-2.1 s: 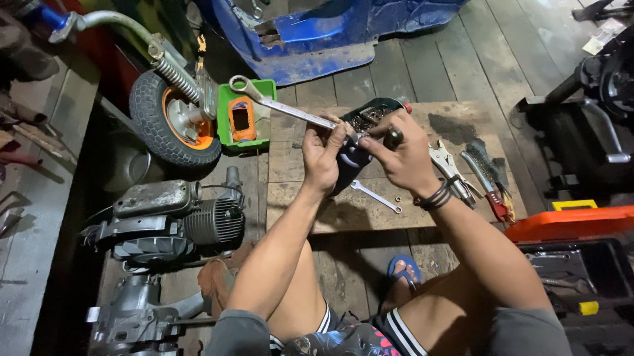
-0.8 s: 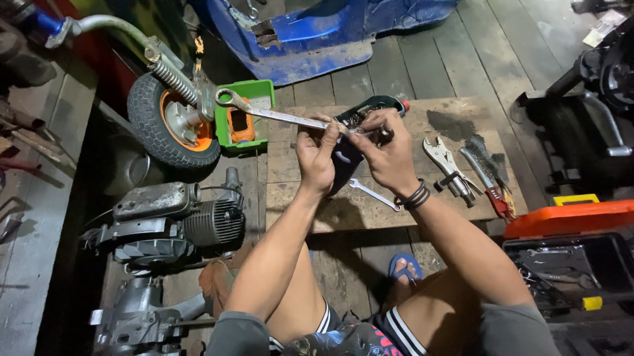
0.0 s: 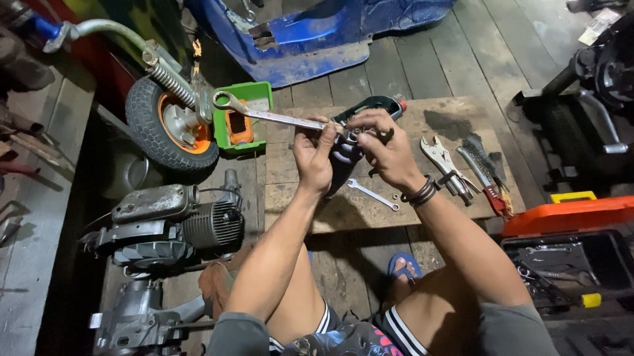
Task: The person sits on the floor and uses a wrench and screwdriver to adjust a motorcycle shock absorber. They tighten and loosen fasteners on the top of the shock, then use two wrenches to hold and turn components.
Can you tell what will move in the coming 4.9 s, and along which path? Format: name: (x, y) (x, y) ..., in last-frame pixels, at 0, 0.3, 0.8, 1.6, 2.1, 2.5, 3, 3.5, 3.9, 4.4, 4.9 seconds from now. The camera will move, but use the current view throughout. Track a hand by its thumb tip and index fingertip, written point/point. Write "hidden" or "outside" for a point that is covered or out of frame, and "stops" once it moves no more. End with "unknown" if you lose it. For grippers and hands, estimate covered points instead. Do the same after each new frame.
long silver ring wrench: (279, 118) (279, 119) (276, 118) (278, 126) (277, 124) (306, 126) (320, 128) stops
dark shock absorber: (342, 161) (342, 161) (340, 161) (345, 161) (348, 161) (369, 161) (378, 161) stops
medium steel combination wrench: (385, 134) (385, 135) (381, 131) (407, 128) (390, 201) (434, 130) (427, 132) (420, 135) (419, 136) (412, 136) (417, 133)
small metal nut: (394, 196) (394, 196) (394, 196) (394, 196) (399, 160) (402, 131) (395, 141) (389, 144) stops
left hand: (329, 125)/(323, 122) (330, 124)/(325, 121) (329, 122)/(322, 119) (331, 125)/(322, 121) (334, 127)/(324, 121) (362, 132)/(353, 126) (375, 136)/(365, 128) (376, 138)/(366, 131) (376, 140)/(367, 131) (377, 144)/(370, 132) (374, 139)/(365, 132)
right hand: (353, 134)/(352, 124) (353, 133)/(350, 124) (355, 129)/(349, 119) (388, 137)/(392, 130) (399, 197)/(402, 199) (399, 136)/(399, 125) (397, 144)/(402, 133) (398, 147)/(398, 140) (402, 147)/(398, 140) (396, 150)/(402, 132) (396, 147)/(396, 135)

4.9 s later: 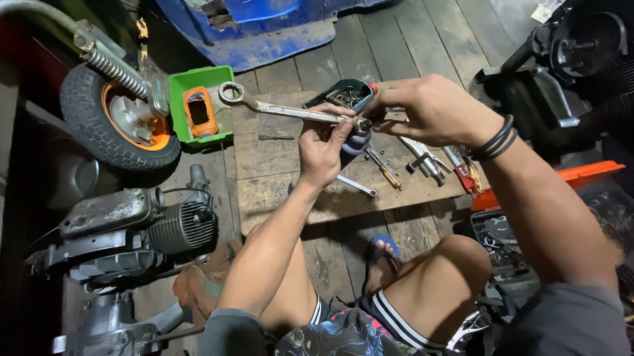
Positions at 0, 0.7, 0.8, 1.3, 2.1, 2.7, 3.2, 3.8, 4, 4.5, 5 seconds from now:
long silver ring wrench: (290, 112) (282, 113) (280, 112) (278, 111) (265, 106) (259, 103) (255, 95) (264, 87) (265, 87) (291, 81) (298, 83)
dark shock absorber: (354, 144) (348, 143) (348, 143) (345, 143) (335, 144) (329, 144) (324, 144) (324, 155) (326, 155) (337, 163) (342, 164)
medium steel combination wrench: (391, 111) (386, 110) (382, 109) (372, 114) (374, 115) (371, 106) (416, 106) (439, 96) (406, 129) (386, 131) (390, 138)
small metal nut: (364, 125) (359, 123) (355, 123) (352, 120) (343, 122) (341, 116) (334, 119) (332, 134) (333, 135) (349, 146) (354, 150)
left hand: (347, 119)/(338, 112) (342, 117)/(331, 111) (342, 117)/(330, 110) (339, 118)/(328, 111) (324, 114)/(315, 110) (316, 112)/(308, 107) (305, 111)/(301, 100) (306, 112)/(309, 98) (308, 112)/(310, 99) (329, 122)/(334, 105) (334, 122)/(339, 105)
right hand: (371, 126)/(370, 114) (363, 126)/(371, 113) (363, 121)/(372, 112) (357, 130)/(369, 113) (355, 125)/(347, 109) (360, 104)/(364, 111) (438, 76)/(426, 87) (415, 112)/(415, 104) (395, 128)/(393, 122) (375, 137)/(379, 127) (378, 143)/(381, 133)

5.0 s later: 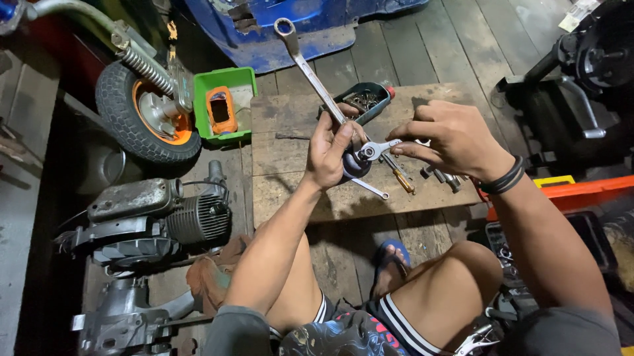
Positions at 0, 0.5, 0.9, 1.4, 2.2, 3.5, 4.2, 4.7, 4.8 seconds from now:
long silver ring wrench: (317, 85) (304, 84) (292, 107) (293, 118) (294, 112) (261, 133) (271, 95) (310, 87) (319, 85)
dark shock absorber: (356, 165) (357, 152) (358, 141) (359, 146) (356, 150) (334, 137) (333, 162) (343, 170) (344, 171)
medium steel combination wrench: (404, 141) (405, 132) (396, 133) (394, 150) (363, 162) (416, 110) (380, 128) (392, 136) (393, 137)
small metal nut: (369, 151) (372, 134) (369, 119) (370, 125) (371, 128) (337, 113) (341, 139) (354, 155) (354, 158)
left hand: (349, 123)/(355, 108) (349, 115)/(345, 106) (349, 115)/(337, 110) (352, 120)/(337, 116) (354, 119)/(338, 114) (314, 118)/(304, 117) (313, 116)/(316, 101) (337, 113)/(348, 101) (342, 113)/(355, 101)
right hand: (392, 146)/(396, 137) (394, 134)/(396, 130) (391, 134)/(391, 128) (396, 191)/(397, 169) (348, 184)/(363, 191) (418, 124)/(415, 111) (373, 135)/(386, 128) (389, 143)/(396, 131) (390, 145)/(396, 132)

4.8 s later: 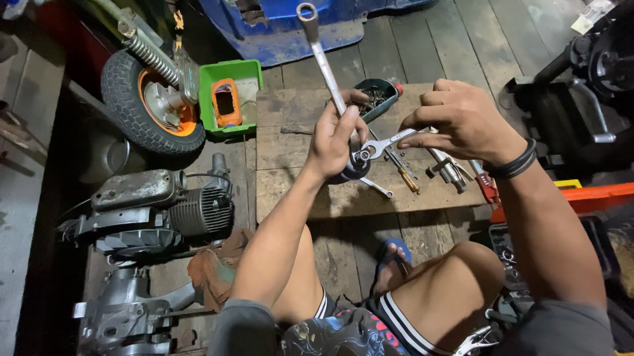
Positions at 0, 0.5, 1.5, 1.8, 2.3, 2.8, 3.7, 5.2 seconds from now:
long silver ring wrench: (330, 79) (369, 86) (314, 60) (280, 67) (273, 71) (262, 80) (248, 120) (260, 114)
dark shock absorber: (353, 168) (349, 175) (350, 148) (343, 136) (336, 135) (334, 131) (328, 138) (325, 148)
medium steel combination wrench: (404, 134) (400, 144) (394, 129) (378, 125) (379, 114) (356, 125) (347, 134) (348, 123)
small metal nut: (364, 155) (359, 167) (359, 126) (345, 111) (343, 103) (340, 97) (329, 106) (335, 124)
left hand: (353, 109)/(366, 97) (375, 116)/(392, 111) (337, 82)/(342, 85) (309, 79)/(313, 84) (303, 73)/(304, 78) (304, 68)/(293, 77) (255, 90)/(294, 108) (205, 99)/(240, 103)
right hand: (401, 143)/(408, 130) (397, 152)/(406, 138) (388, 135)/(402, 130) (366, 128)/(392, 136) (371, 114)/(385, 120) (327, 135)/(349, 127) (322, 142)/(345, 138) (310, 152)/(332, 115)

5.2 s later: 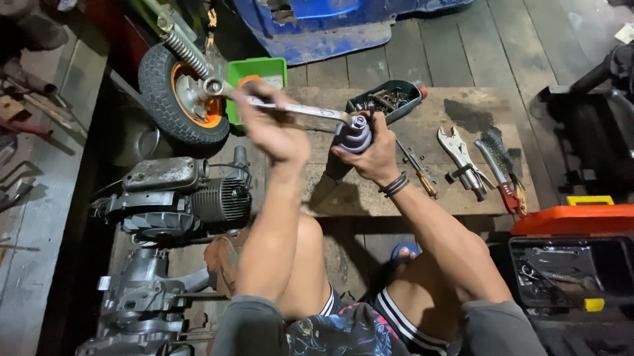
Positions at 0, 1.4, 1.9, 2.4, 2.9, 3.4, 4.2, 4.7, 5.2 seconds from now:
long silver ring wrench: (287, 107) (275, 129) (289, 118) (308, 115) (325, 110) (324, 106) (314, 103) (310, 106) (310, 115)
dark shock absorber: (348, 144) (335, 147) (344, 166) (354, 168) (360, 172) (359, 170) (364, 155) (364, 149) (364, 145)
medium steel combination wrench: (372, 121) (379, 112) (396, 129) (405, 142) (408, 145) (408, 146) (410, 124) (414, 116) (413, 115)
small metal nut: (360, 122) (340, 109) (353, 151) (369, 155) (376, 163) (376, 160) (381, 133) (382, 121) (382, 115)
left hand: (237, 89)/(269, 95) (184, 153)/(237, 149) (197, 79)/(246, 97) (226, 64)/(272, 91) (254, 47)/(294, 77) (251, 47)/(294, 75) (229, 65)/(278, 84) (223, 90)/(273, 99) (227, 111)/(272, 114)
right hand: (332, 148)/(357, 112) (371, 119)/(374, 117) (382, 143)/(397, 129) (398, 152)/(415, 137) (409, 153)/(418, 130) (405, 156)/(418, 132) (398, 136)/(428, 125) (398, 127)/(430, 123) (401, 119)/(425, 123)

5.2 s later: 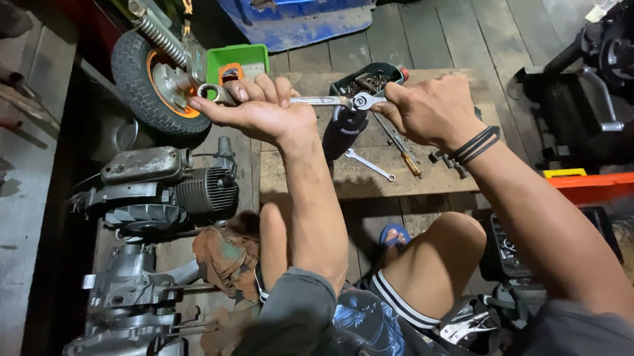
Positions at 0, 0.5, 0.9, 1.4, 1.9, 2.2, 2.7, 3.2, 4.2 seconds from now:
long silver ring wrench: (285, 100) (291, 109) (303, 111) (291, 90) (289, 80) (316, 88) (335, 102) (334, 109) (355, 119)
dark shock absorber: (343, 131) (345, 123) (353, 122) (345, 110) (339, 117) (345, 119) (346, 121) (346, 121) (353, 108)
medium steel combination wrench: (390, 99) (391, 96) (398, 98) (400, 75) hidden hidden hidden hidden hidden
small metal nut: (361, 101) (361, 95) (367, 95) (356, 76) (354, 84) (370, 77) stops
left hand: (198, 97)/(246, 100) (207, 128)/(252, 119) (221, 137)/(264, 123) (210, 109)/(257, 100) (194, 75)/(247, 75) (248, 92)/(276, 101) (290, 136)/(306, 142) (300, 152)/(319, 123) (357, 193)/(352, 175)
right hand: (379, 104)/(403, 107) (378, 100)/(403, 101) (382, 98)/(406, 101) (374, 102)/(389, 77) (333, 123)/(351, 95) (343, 120)/(354, 91) (350, 124)/(355, 93) (353, 119)/(357, 92) (352, 124)/(358, 97)

